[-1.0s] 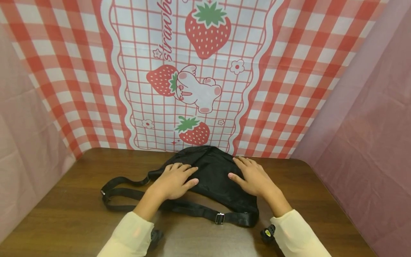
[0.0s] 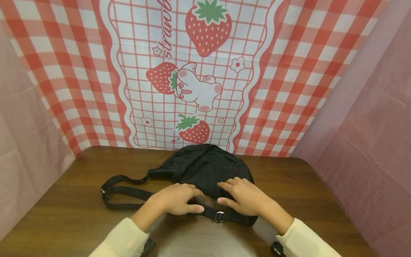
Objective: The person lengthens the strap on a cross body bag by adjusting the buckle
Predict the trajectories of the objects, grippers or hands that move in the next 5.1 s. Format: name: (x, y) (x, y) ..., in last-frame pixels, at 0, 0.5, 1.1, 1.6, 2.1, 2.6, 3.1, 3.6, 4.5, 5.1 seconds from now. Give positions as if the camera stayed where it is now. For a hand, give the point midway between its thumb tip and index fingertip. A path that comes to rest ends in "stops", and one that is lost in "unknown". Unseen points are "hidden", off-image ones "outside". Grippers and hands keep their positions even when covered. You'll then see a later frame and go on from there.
left hand: (208, 202) (204, 206) (210, 198) (219, 186) (218, 176) (216, 170) stops
right hand: (221, 192) (222, 212) (225, 201) (227, 183) (224, 171) stops

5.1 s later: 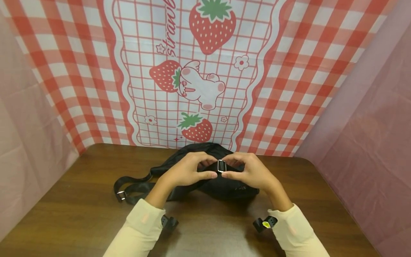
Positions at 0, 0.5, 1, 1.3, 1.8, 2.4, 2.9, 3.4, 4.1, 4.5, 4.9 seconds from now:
black crossbody bag with buckled strap: (214, 171) (213, 170) (213, 170) (213, 171) (214, 177) (213, 178) (213, 179) stops

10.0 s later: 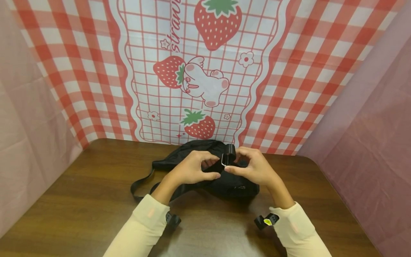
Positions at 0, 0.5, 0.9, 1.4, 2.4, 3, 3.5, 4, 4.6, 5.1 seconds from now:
left hand: (223, 167) (224, 165) (224, 162) (225, 162) (224, 162) (225, 163) (224, 162) (222, 160) stops
right hand: (231, 164) (229, 166) (230, 167) (229, 166) (228, 168) (227, 168) (229, 172) (229, 172) (227, 175) (225, 171)

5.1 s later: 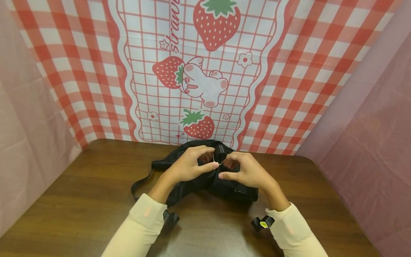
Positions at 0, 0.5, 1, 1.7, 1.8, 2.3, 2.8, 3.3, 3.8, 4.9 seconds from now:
right hand: (224, 171) (225, 170) (226, 170) (227, 168) (227, 168) (228, 169) (230, 177) (228, 179) (224, 172) (224, 167)

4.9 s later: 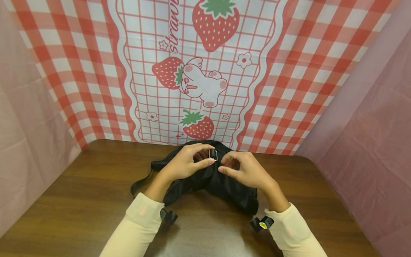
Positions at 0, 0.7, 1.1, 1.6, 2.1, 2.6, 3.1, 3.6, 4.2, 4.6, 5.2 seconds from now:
left hand: (218, 155) (222, 159) (222, 159) (222, 160) (221, 160) (216, 159) (215, 164) (215, 165) (215, 165) (216, 163) (216, 162)

